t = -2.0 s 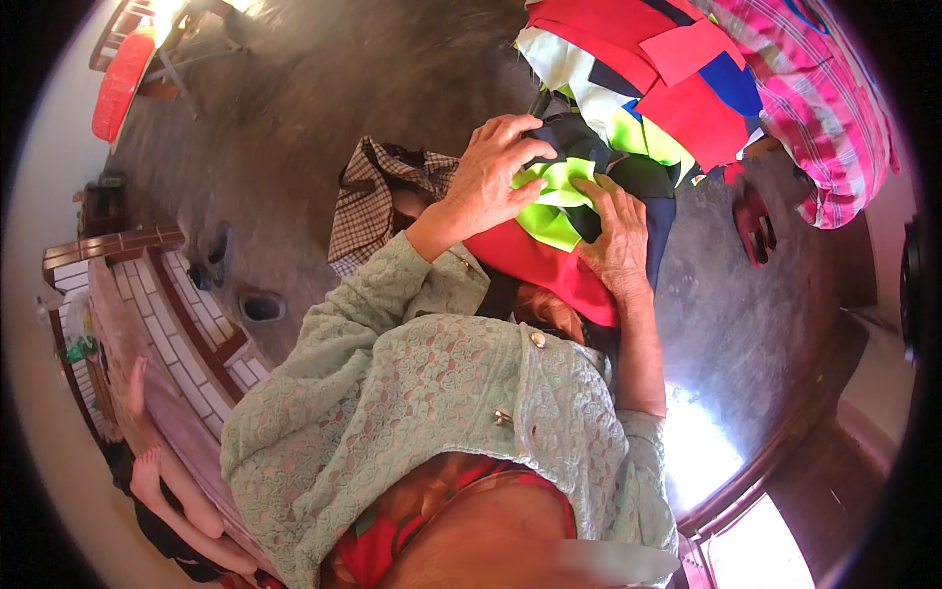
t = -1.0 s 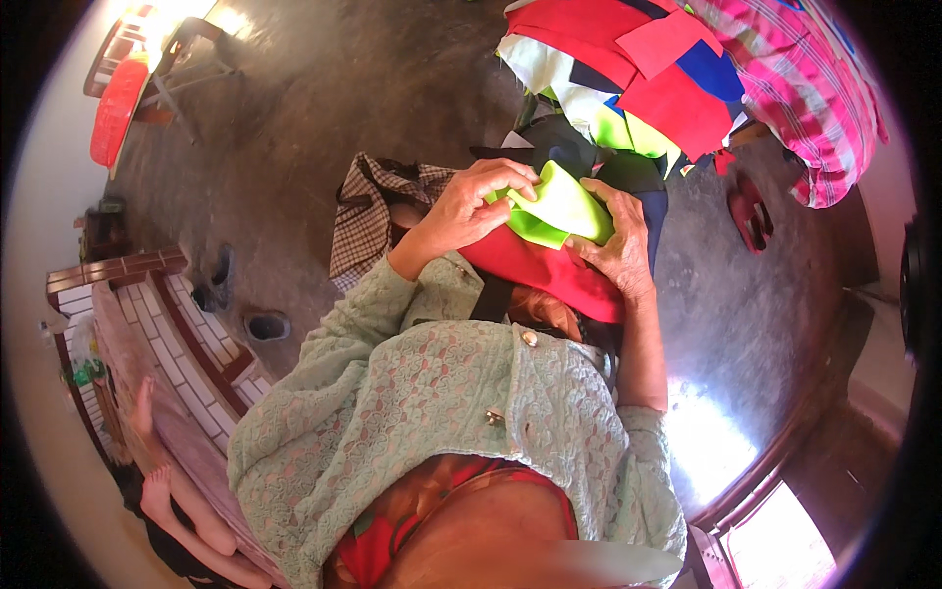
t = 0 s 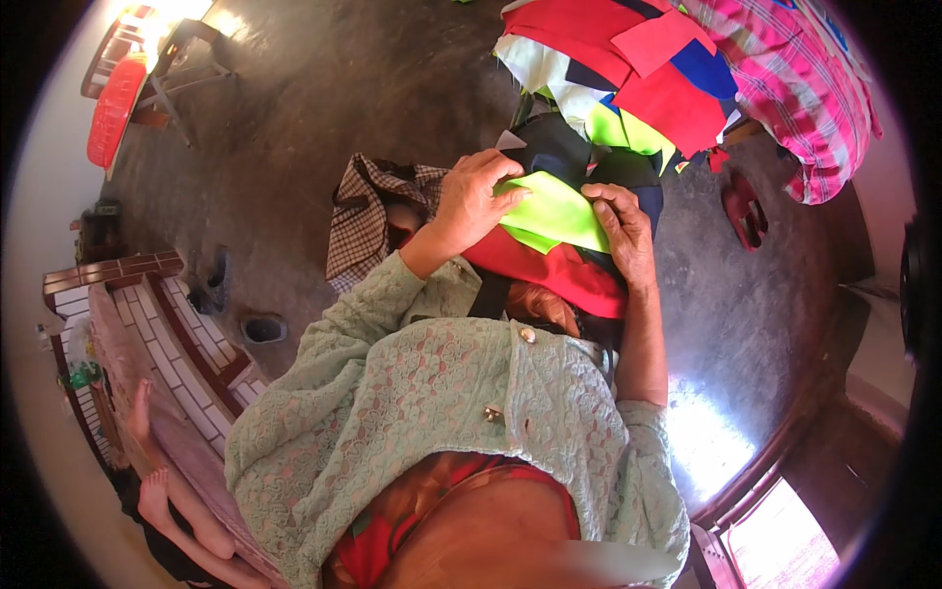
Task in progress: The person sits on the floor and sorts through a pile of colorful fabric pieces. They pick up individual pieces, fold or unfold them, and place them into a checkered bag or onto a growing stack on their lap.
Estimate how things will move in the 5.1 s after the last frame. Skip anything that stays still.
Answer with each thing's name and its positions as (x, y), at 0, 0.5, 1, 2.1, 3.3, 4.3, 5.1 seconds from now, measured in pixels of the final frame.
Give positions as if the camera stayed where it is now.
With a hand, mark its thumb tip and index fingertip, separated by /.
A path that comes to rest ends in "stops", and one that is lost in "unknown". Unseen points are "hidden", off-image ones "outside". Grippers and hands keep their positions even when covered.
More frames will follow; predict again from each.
small neon green fabric piece: (559, 211) (564, 219) (569, 239) outside (607, 1) (591, 22) (591, 22)
narrow curved navy fabric piece: hidden hidden (510, 168) (548, 185) (544, 179) stops
wide navy fabric piece: hidden hidden (553, 159) (561, 164) (568, 161) (587, 163) (586, 154)
left hand: (527, 195)/(513, 179) (526, 208)/(509, 195) (529, 266)/(510, 249) outside (584, 30)/(580, 21) (522, 166)/(522, 142) (506, 206)/(498, 192)
right hand: (596, 205)/(589, 192) (598, 209)/(592, 195) (611, 201)/(601, 185) (592, 203)/(588, 194) (591, 199)/(587, 190) (611, 189)/(612, 181) (611, 190)/(614, 181)

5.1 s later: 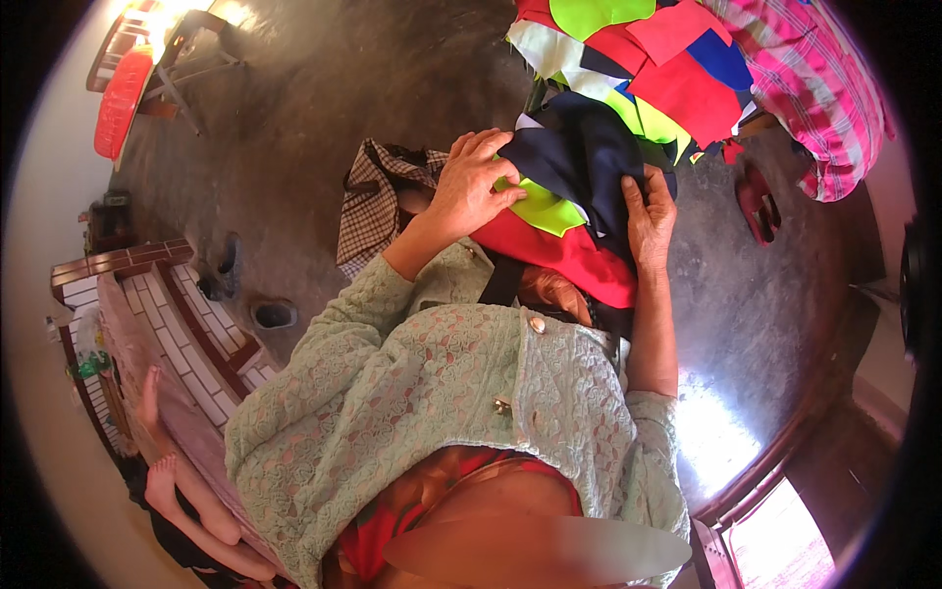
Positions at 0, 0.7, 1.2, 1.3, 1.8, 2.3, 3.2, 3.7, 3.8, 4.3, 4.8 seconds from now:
long neon green fabric piece: (545, 209) (532, 140) (465, 82) (469, 66) (582, 14) outside (692, 8) stops
rounded light gray fabric piece: hidden hidden (515, 159) (515, 159) (515, 159) (515, 159) (515, 159) (515, 159) (515, 159) (530, 179) (546, 199)
narrow curved navy fabric piece: (562, 162) (596, 176) (575, 161) (577, 160) (570, 177) (566, 163) (562, 153) (571, 151) (574, 155) (582, 159) (580, 161)
left hand: (518, 193)/(510, 178) (472, 111)/(469, 102) (407, 29)/(396, 20) (413, 16)/(401, 3) outside unknown

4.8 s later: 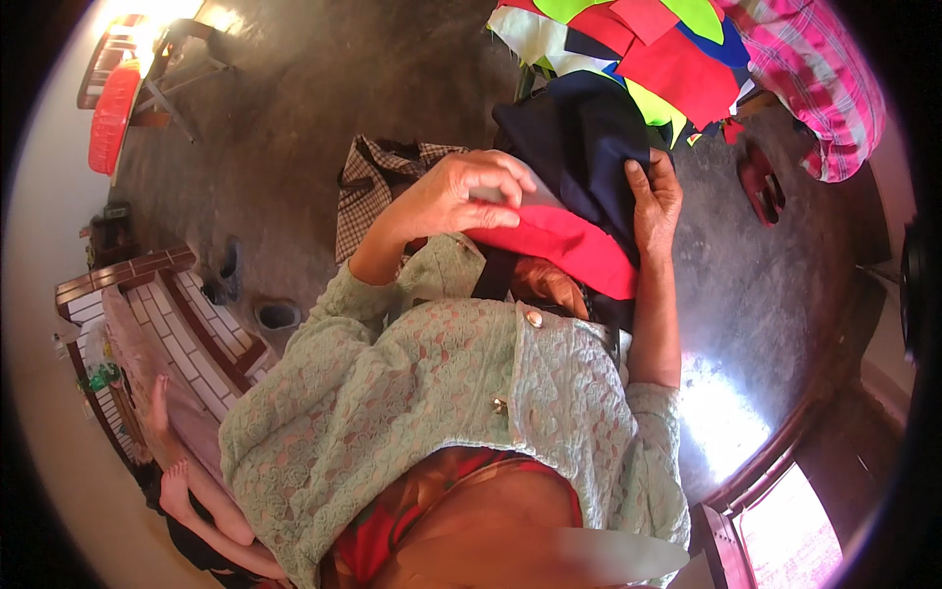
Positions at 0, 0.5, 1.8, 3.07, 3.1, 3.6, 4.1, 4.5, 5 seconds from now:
rounded light gray fabric piece: (533, 190) (509, 189) (496, 58) (646, 22) (640, 36) stops
wide navy fabric piece: (606, 121) (611, 122) (602, 126) (597, 133) (597, 133) (612, 127) (612, 130) (622, 142) (626, 154)
left hand: (515, 226)/(510, 210) (514, 237)/(513, 228) (510, 7)/(510, 19) (616, 36)/(631, 1) (615, 41)/(632, 7) (561, 56)/(562, 29) (540, 230)/(538, 196) (507, 277)/(503, 260) (490, 313)/(486, 297)
right hand: (630, 161)/(630, 152) (642, 161)/(643, 153) (626, 165)/(628, 156) (622, 166)/(622, 158) (622, 166)/(622, 158) (635, 164)/(636, 156) (640, 162)/(641, 154) (651, 163)/(652, 156) (665, 162)/(665, 155)

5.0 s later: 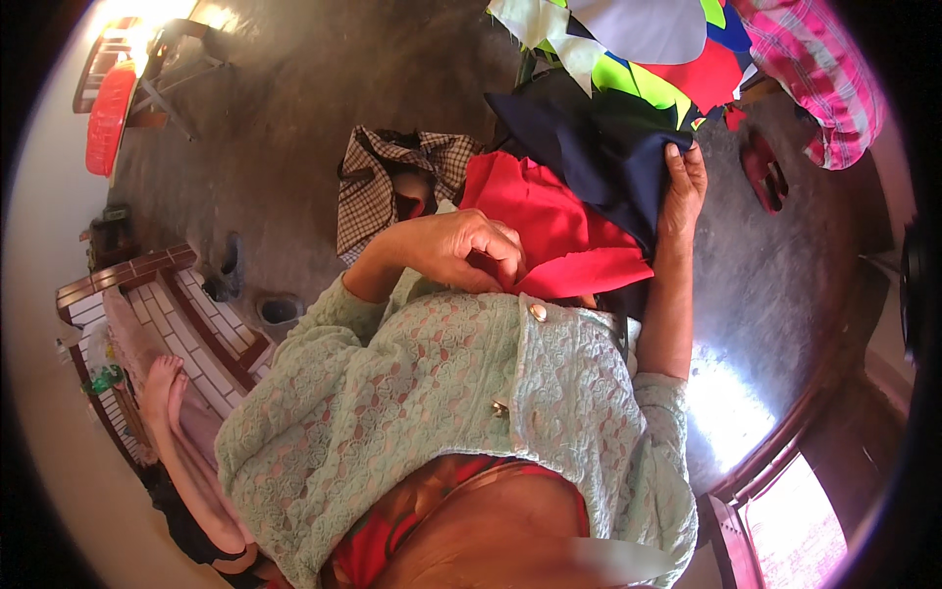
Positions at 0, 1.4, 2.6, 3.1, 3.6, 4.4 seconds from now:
narrow curved navy fabric piece: (577, 150) (508, 179) outside hidden outside outside
wide navy fabric piece: (630, 140) (746, 231) (610, 198) stops
large red fabric piece: (548, 224) (532, 213) stops
left hand: (497, 299)/(492, 283) (473, 83)/(483, 72) outside unknown
right hand: (670, 147)/(670, 140) (788, 247)/(790, 227) (707, 129)/(714, 111) unknown

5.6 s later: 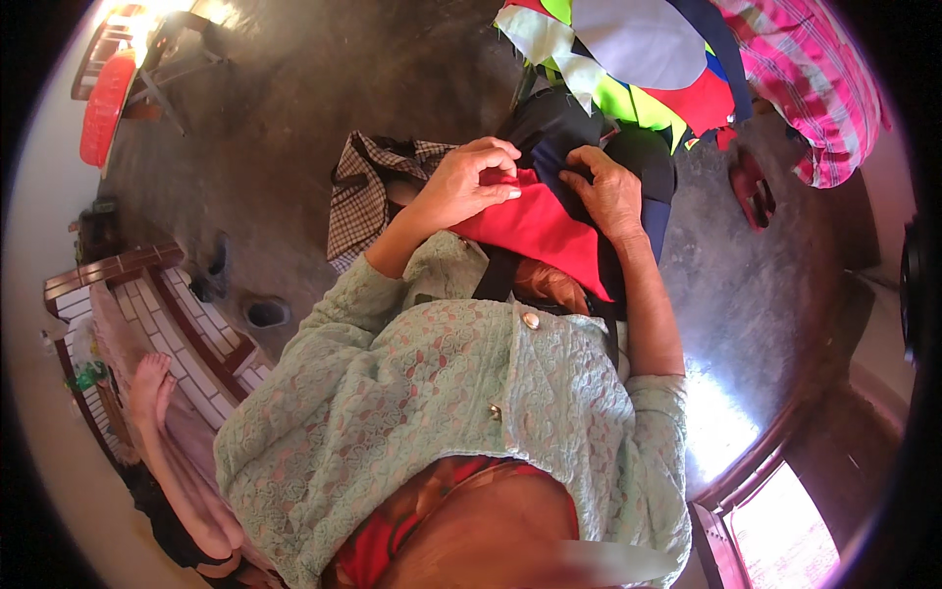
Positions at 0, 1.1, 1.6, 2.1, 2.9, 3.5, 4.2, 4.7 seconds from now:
wide navy fabric piece: (559, 162) (600, 183) (591, 113) (565, 118) (670, 30) (671, 20) (672, 46) (672, 46)
left hand: (517, 194)/(508, 177) (587, 138)/(582, 127) (531, 59)/(530, 49) (477, 36)/(468, 22) outside (645, 20)/outside (648, 39)/(646, 4) (515, 109)/(517, 90)
right hand: (566, 179)/(575, 157) (585, 178)/(600, 146) (644, 202)/(652, 195) (652, 204)/(659, 190) (768, 99)/(765, 98) (669, 64)/(703, 39) (653, 76)/(680, 43) (638, 176)/(633, 157)

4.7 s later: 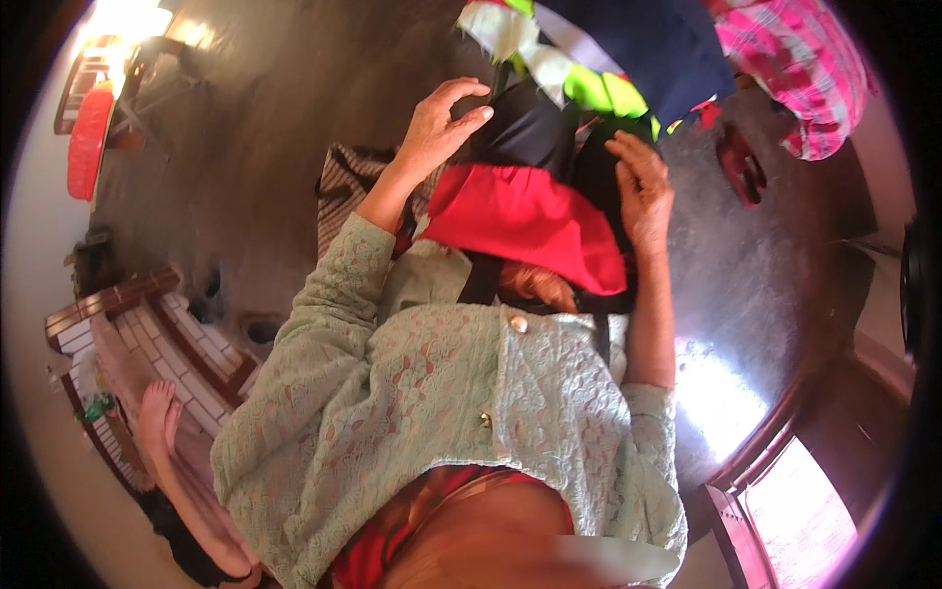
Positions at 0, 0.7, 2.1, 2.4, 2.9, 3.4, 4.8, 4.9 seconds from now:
large red fabric piece: (525, 221) (520, 219) (338, 88) outside outside outside outside outside
left hand: (487, 109)/(488, 89) (467, 168)/(455, 163) outside outside (606, 11)/(620, 10) outside outside/(457, 1) outside

